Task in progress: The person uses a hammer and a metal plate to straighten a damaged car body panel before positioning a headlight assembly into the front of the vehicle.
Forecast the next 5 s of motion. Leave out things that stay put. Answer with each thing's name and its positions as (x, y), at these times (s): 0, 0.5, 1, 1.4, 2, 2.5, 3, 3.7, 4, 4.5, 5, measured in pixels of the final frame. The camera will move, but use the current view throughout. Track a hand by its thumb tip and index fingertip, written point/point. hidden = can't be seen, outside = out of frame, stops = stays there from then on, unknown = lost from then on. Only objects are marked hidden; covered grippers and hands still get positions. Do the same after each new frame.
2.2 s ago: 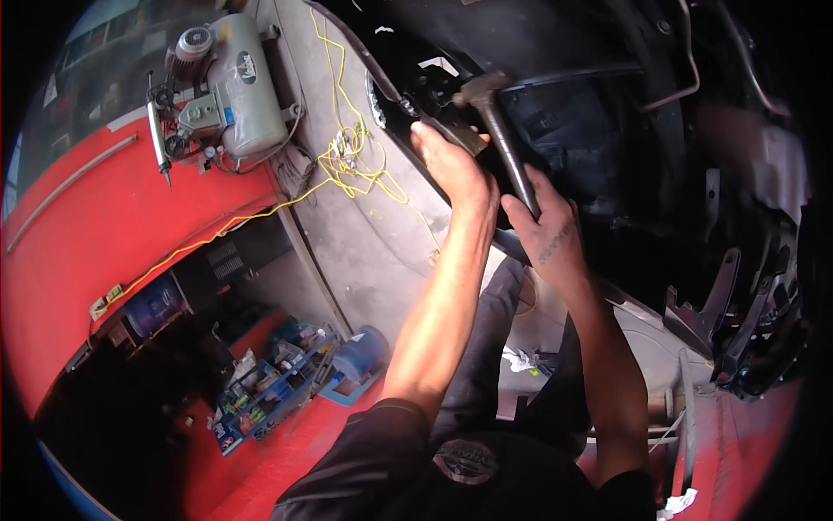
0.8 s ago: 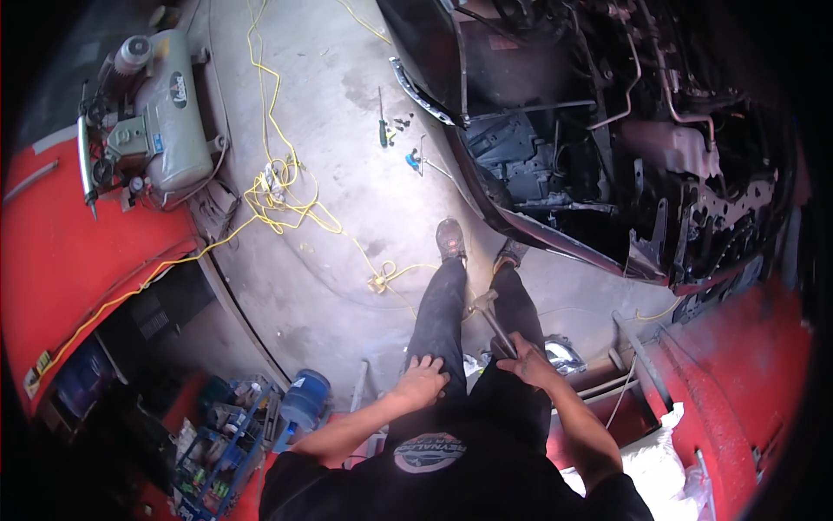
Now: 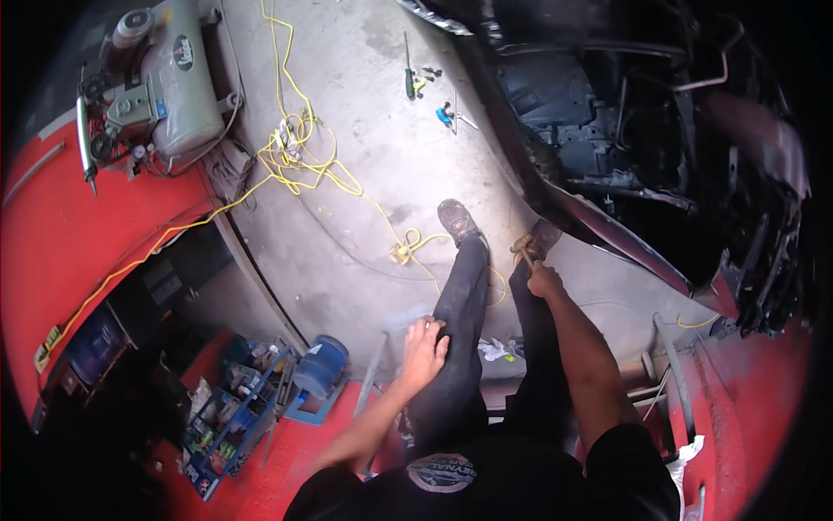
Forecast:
metal hammer: (526, 254) (448, 176) (454, 185) stops
left hand: (445, 338)/(442, 323) (440, 315)/(439, 302) (447, 305)/(447, 295) outside unknown
right hand: (531, 279)/(536, 264) (473, 195)/(470, 181) (514, 312)/(511, 302) (553, 370)/(554, 360) (551, 383)/(551, 371) (589, 374)/(584, 358) (598, 359)/(597, 339) (587, 361)/(588, 345) (590, 364)/(589, 349) (589, 358)/(589, 343) (576, 355)/(575, 339)

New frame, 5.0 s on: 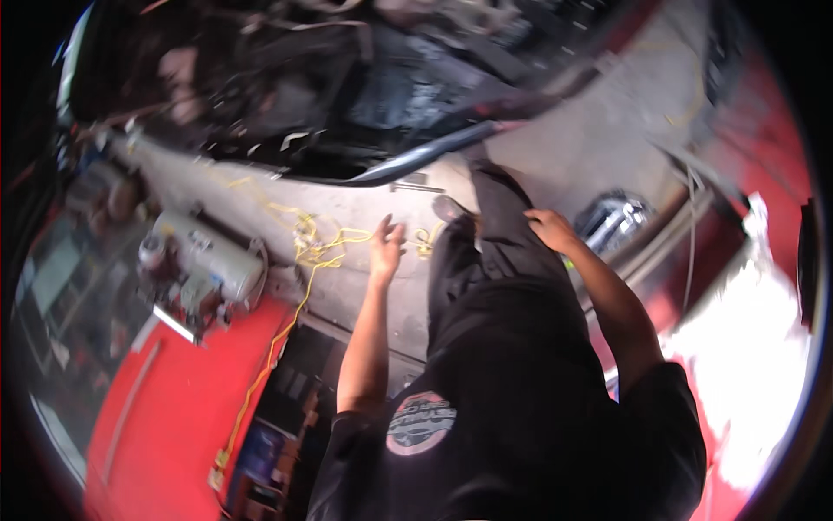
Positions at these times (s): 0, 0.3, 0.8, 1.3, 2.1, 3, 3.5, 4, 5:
headlight assembly: (612, 221) (612, 221) (612, 221) (612, 221) (610, 221) (601, 229) (497, 320) (334, 375) (231, 193)
left hand: (400, 225)/(387, 215) (420, 264)/(418, 255) (423, 273)/(418, 266) (534, 232)/(534, 218) (603, 202)/(596, 200) (527, 203)/(548, 196) (431, 307)/(450, 272) (319, 358)/(325, 324) (238, 239)/(252, 204)
right hand: (529, 223)/(525, 213) (525, 251)/(525, 239) (543, 312)/(549, 303) (584, 285)/(583, 281) (606, 243)/(609, 242) (623, 282)/(658, 249) (579, 312)/(585, 284) (422, 350)/(353, 366) (266, 153)/(203, 73)

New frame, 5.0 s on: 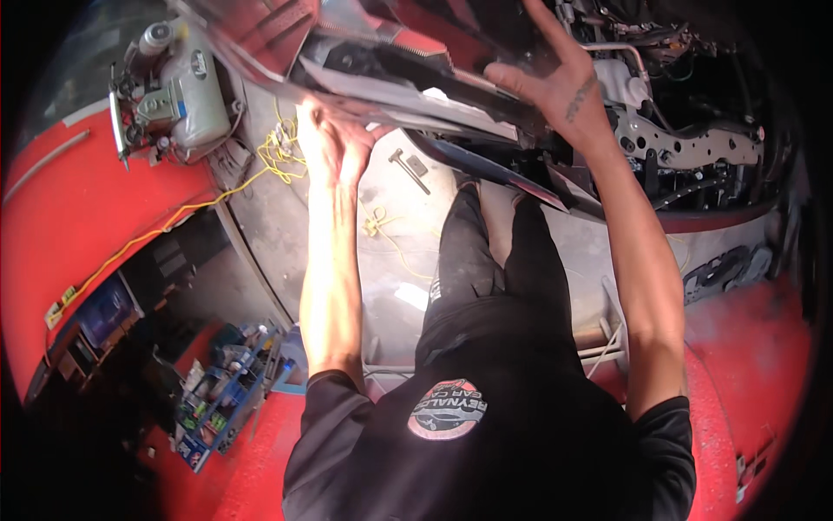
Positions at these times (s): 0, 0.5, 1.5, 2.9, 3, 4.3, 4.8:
headlight assembly: (404, 59) (429, 84) (452, 47) (489, 57) (488, 57) (505, 65) (509, 75)
left hand: (305, 95)/(345, 78) (324, 84)/(367, 62) (370, 101)/(409, 84) (388, 64)/(425, 60) (388, 66)/(426, 61) (470, 156)/(462, 130) (529, 167)/(533, 168)
right hand: (486, 76)/outside (493, 49)/outside (532, 74)/(552, 8) (549, 59)/(579, 11) (547, 60)/(578, 11) (546, 67)/(578, 15) (537, 67)/(578, 21)

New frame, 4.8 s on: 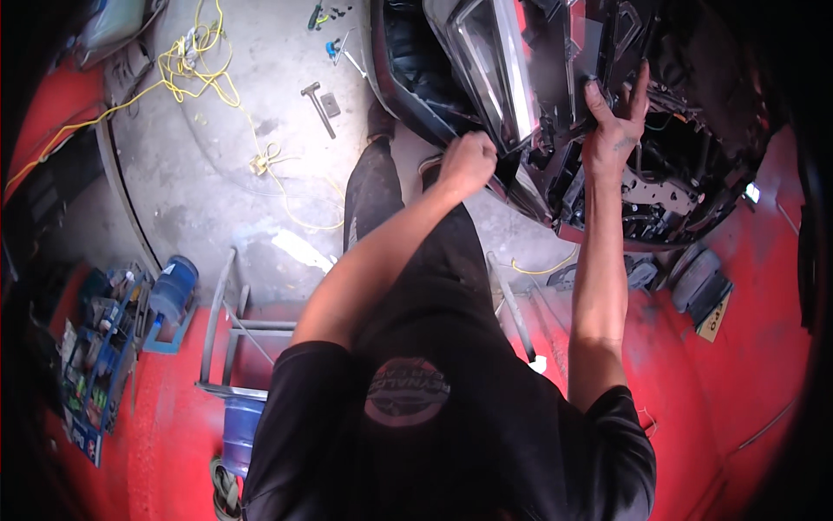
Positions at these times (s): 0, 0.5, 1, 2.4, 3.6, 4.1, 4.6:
headlight assembly: (534, 63) (527, 66) (518, 77) (489, 40) (480, 49) stops
left hand: (489, 150)/(490, 152) (519, 184)/(508, 186) (518, 185)/(506, 185) (532, 189)/(538, 175) (533, 188)/(529, 177) (526, 188)/(515, 181) (415, 95)/(412, 88)
right hand: (587, 81)/(636, 64) (586, 81)/(630, 61) (570, 92)/(617, 68) (547, 99)/(589, 60) (533, 88)/(569, 49) stops

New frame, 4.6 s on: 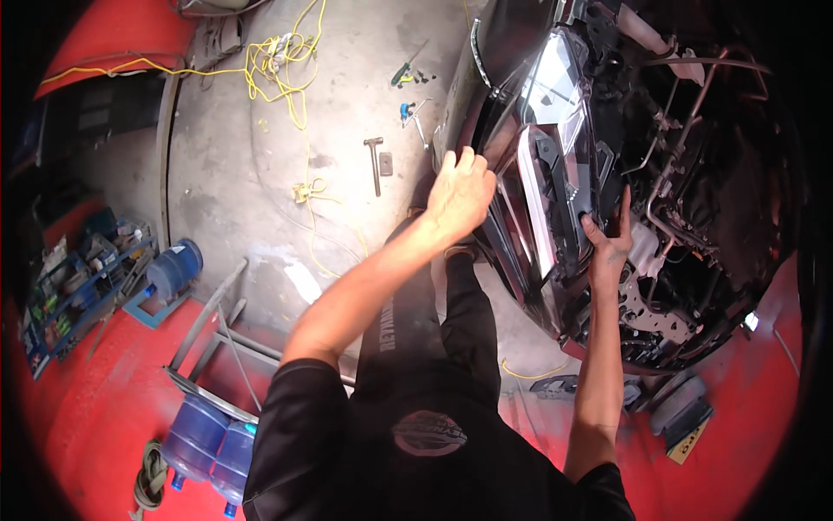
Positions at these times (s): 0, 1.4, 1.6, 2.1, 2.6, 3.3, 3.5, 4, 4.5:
headlight assembly: (553, 163) (542, 146) (549, 127) (543, 124) (544, 121) (574, 165) (563, 166) (563, 166) (578, 173)
left hand: (481, 191)/(481, 183) (475, 85)/(458, 68) (504, 90)/(478, 66) (503, 88)/(465, 59) (497, 94)/(463, 63) (471, 239)/(484, 222) (501, 247)/(503, 236) (527, 287)/(527, 281) (509, 282)/(509, 275)
right hand: (583, 217)/(622, 185) (554, 207)/(609, 181) (549, 199)/(606, 173) (549, 195)/(602, 171) (549, 192)/(607, 166) (556, 208)/(608, 171) (556, 205)/(608, 170) (557, 201)/(609, 171) (549, 201)/(607, 171)

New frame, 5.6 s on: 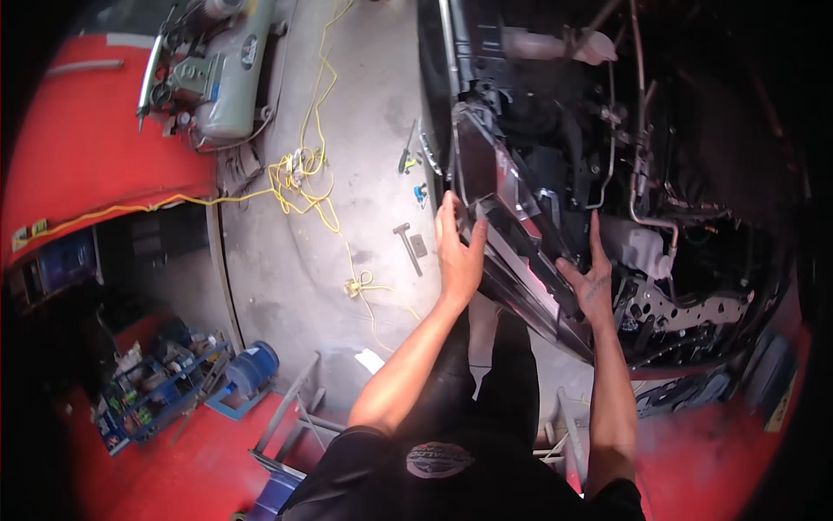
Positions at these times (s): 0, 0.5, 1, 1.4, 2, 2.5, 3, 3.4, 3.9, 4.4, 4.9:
headlight assembly: (514, 228) (531, 225) (540, 218) (548, 213) (552, 211) (556, 206) (554, 206) (548, 207) (536, 213) (523, 214) (513, 207)
left hand: (480, 224)/(448, 194) (458, 193)/(431, 163) (453, 188)/(434, 169) (452, 185)/(436, 174) (452, 186)/(438, 176) (456, 186)/(439, 173) (454, 188)/(439, 178) (458, 192)/(440, 176) (455, 193)/(435, 163) (495, 213)/(460, 174) (494, 193)/(454, 146)
right hand: (557, 262)/(594, 209) (566, 256)/(611, 212) (576, 245)/(609, 204) (581, 245)/(615, 202) (581, 243)/(613, 199) (585, 243)/(615, 196) (582, 241)/(614, 195) (575, 243)/(612, 197) (566, 251)/(612, 202) (564, 254)/(612, 203) (560, 257)/(607, 209)

